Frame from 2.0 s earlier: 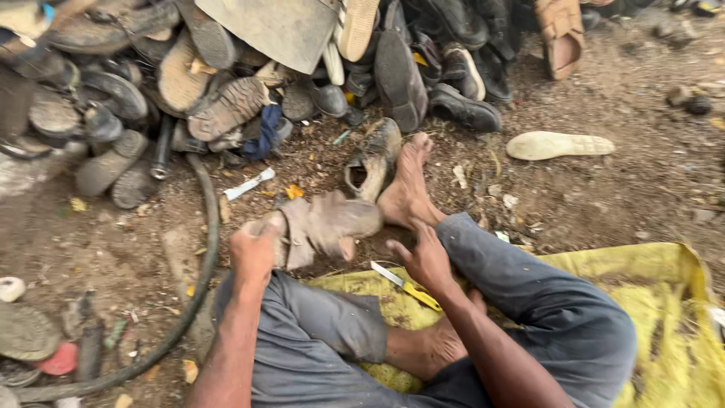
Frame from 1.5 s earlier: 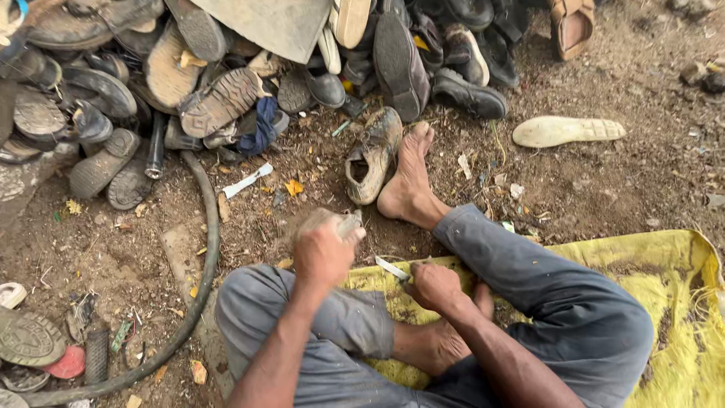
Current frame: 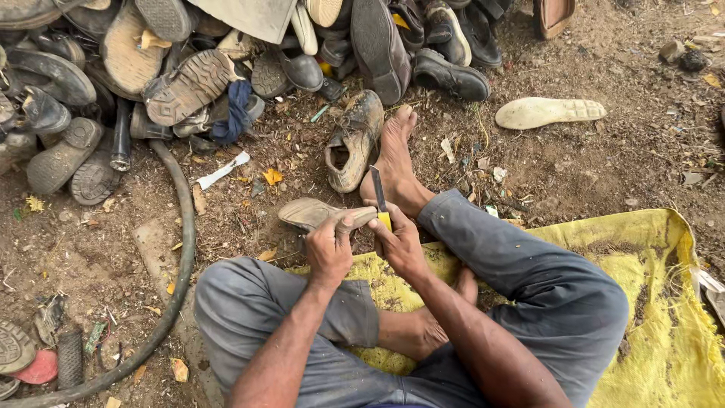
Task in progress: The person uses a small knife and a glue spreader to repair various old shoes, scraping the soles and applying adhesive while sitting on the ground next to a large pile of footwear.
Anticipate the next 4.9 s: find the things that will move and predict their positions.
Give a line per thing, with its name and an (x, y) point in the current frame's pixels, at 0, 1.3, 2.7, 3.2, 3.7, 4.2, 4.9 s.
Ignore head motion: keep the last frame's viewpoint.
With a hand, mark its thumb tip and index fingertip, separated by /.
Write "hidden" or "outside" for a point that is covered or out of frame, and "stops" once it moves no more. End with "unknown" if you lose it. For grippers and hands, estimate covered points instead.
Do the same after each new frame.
worn brown sandal: (322, 215) (307, 214) (379, 245) (388, 254) stops
yellow-handled knife: (381, 204) (402, 212) (408, 231) (406, 226) (395, 225) (403, 242) (410, 261)
left hand: (349, 215)/(350, 212) (317, 238)/(324, 223) (391, 205)/(387, 218) (389, 214)/(386, 223) (391, 212)/(389, 219) (385, 217)/(383, 224) (387, 218)/(380, 225)
right hand: (370, 220)/(369, 204) (406, 227)/(399, 222) (407, 237)/(409, 228) (406, 242)/(412, 220) (397, 249)/(409, 224) (410, 261)/(404, 245) (422, 279)/(416, 264)

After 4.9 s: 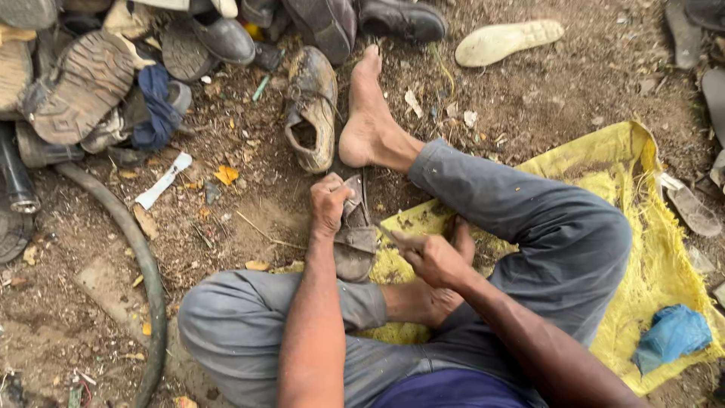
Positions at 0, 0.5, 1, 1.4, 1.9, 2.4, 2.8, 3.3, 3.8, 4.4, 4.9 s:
worn brown sandal: (355, 230) (356, 231) (352, 225) (350, 228) (366, 222) (380, 224) (372, 221) (373, 222) (367, 222) (369, 224) (367, 229)
yellow-handled knife: (389, 235) (374, 221) (383, 227) (388, 223) (373, 192) (385, 196) (379, 193) (376, 188) (378, 196) (380, 203) (380, 219)
left hand: (349, 190)/(343, 199) (350, 192)/(347, 199) (341, 188)/(340, 193) (341, 189)/(341, 197) (360, 190)/(358, 197) (371, 188)/(371, 196) (359, 190)/(362, 197) (366, 189)/(366, 197) (355, 192)/(356, 199) (358, 193)/(360, 196) (357, 197)/(354, 198)
right hand: (405, 250)/(394, 234) (386, 235)/(380, 211) (396, 245)/(393, 242) (394, 239)/(387, 216) (380, 213)/(381, 192) (398, 222)/(393, 190) (392, 213)/(388, 189) (390, 212)/(390, 179) (395, 223)/(387, 196) (390, 215)/(383, 200) (396, 235)/(388, 211)

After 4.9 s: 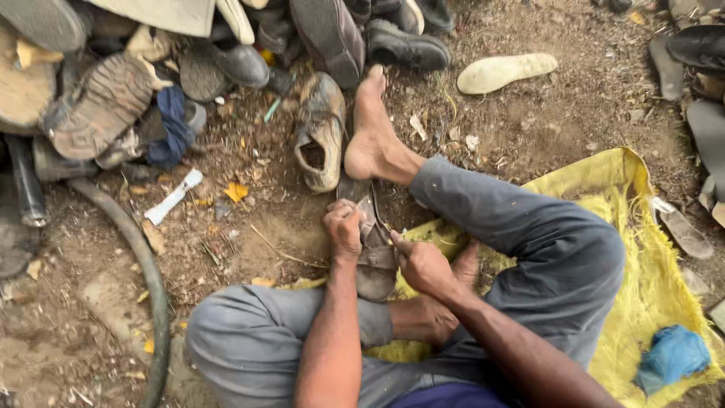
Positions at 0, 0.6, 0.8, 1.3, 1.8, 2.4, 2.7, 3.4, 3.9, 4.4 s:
worn brown sandal: (374, 243) (341, 251) (329, 251) (275, 218) (282, 223) (291, 224) (284, 238) (276, 218) (261, 231) (260, 217)
left hand: (364, 211)/(361, 212) (328, 204)/(329, 203) (311, 202)/(313, 206) (291, 177)/(281, 189) (276, 186)/(276, 194) (276, 167)/(276, 180) (287, 177)/(283, 191) (316, 172)/(296, 193) (333, 182)/(316, 199) (329, 188)/(317, 197)
right hand: (402, 249)/(395, 226) (365, 231)/(352, 207) (351, 232)/(339, 210) (311, 218)/(295, 205) (309, 237)/(298, 221) (317, 246)/(309, 234) (313, 241)/(302, 226) (317, 246)/(305, 230) (330, 224)/(322, 211) (338, 241)/(325, 223)

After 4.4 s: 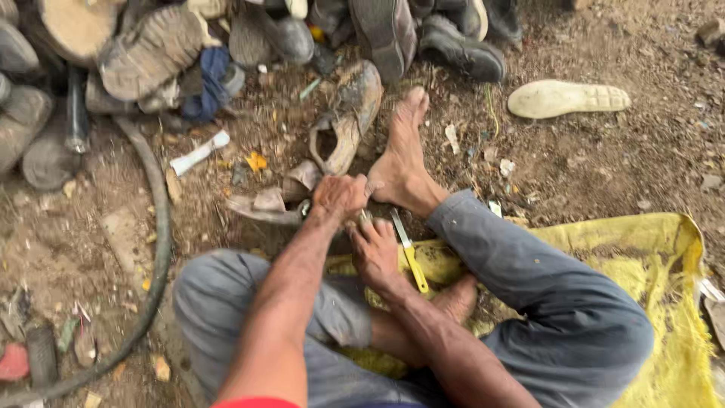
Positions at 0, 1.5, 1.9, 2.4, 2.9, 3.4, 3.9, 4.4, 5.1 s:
worn brown sandal: (294, 204) (284, 221) (283, 219) (300, 227) (315, 210) (313, 218) (341, 220) (335, 224) (344, 228)
yellow-handled knife: (409, 252) (409, 252) (409, 252) (409, 252) (410, 242) (410, 235) (385, 229) (364, 194) (363, 236)
left hand: (368, 192)/(354, 198) (362, 204)/(355, 209) (352, 172)/(339, 192) (266, 129)/(280, 147) (332, 170)/(319, 166) (330, 189)/(324, 175) (350, 191)/(339, 172) (352, 198)/(342, 181) (350, 193)/(338, 176)
right hand: (360, 248)/(352, 228) (358, 226)/(355, 227) (341, 232)/(335, 214) (333, 256)/(335, 220) (376, 212)/(377, 198) (418, 254)/(421, 250) (394, 241)/(395, 226) (376, 216)/(372, 200) (372, 253)/(367, 227)

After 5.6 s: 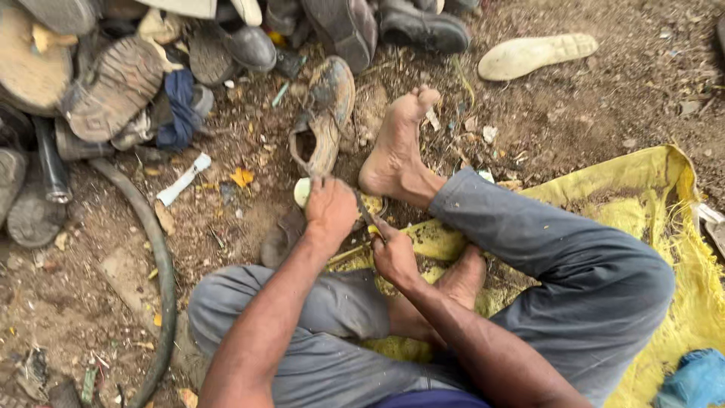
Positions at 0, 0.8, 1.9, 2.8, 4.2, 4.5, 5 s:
worn brown sandal: (323, 227) (331, 229) (311, 223) (339, 222) (346, 219) (363, 221) (376, 241)
yellow-handled knife: (368, 218) (347, 223) (501, 198) (418, 273) (393, 248) (418, 256) (465, 270)
left hand: (339, 197)/(332, 190) (318, 202)/(316, 203) (285, 188)/(264, 177) (359, 217)/(344, 224) (359, 267)/(329, 233) (359, 278)/(346, 266) (400, 274)/(397, 275)
right hand: (376, 238)/(372, 217) (352, 239)/(344, 217) (444, 218)/(440, 199) (438, 308)/(435, 274) (396, 262)/(393, 256) (420, 269)/(416, 253) (463, 288)/(453, 263)

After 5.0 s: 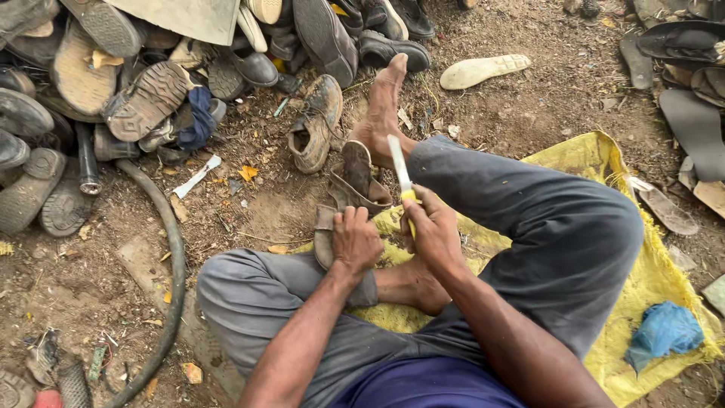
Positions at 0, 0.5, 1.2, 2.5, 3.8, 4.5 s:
worn brown sandal: (348, 202) (348, 186) (340, 189) (352, 194) (353, 206) (349, 188)
yellow-handled knife: (404, 181) (386, 180) (366, 207) (384, 226) (381, 225) (394, 237)
left hand: (369, 228)/(367, 231) (379, 200)/(374, 204) (359, 211)/(355, 214) (371, 211)/(369, 222) (368, 220)/(370, 229) (382, 210)/(364, 219)
right hand: (406, 199)/(400, 186) (391, 194)/(384, 187) (374, 218)/(375, 212) (398, 261)/(399, 252) (394, 242)/(396, 240) (400, 250)/(398, 238)

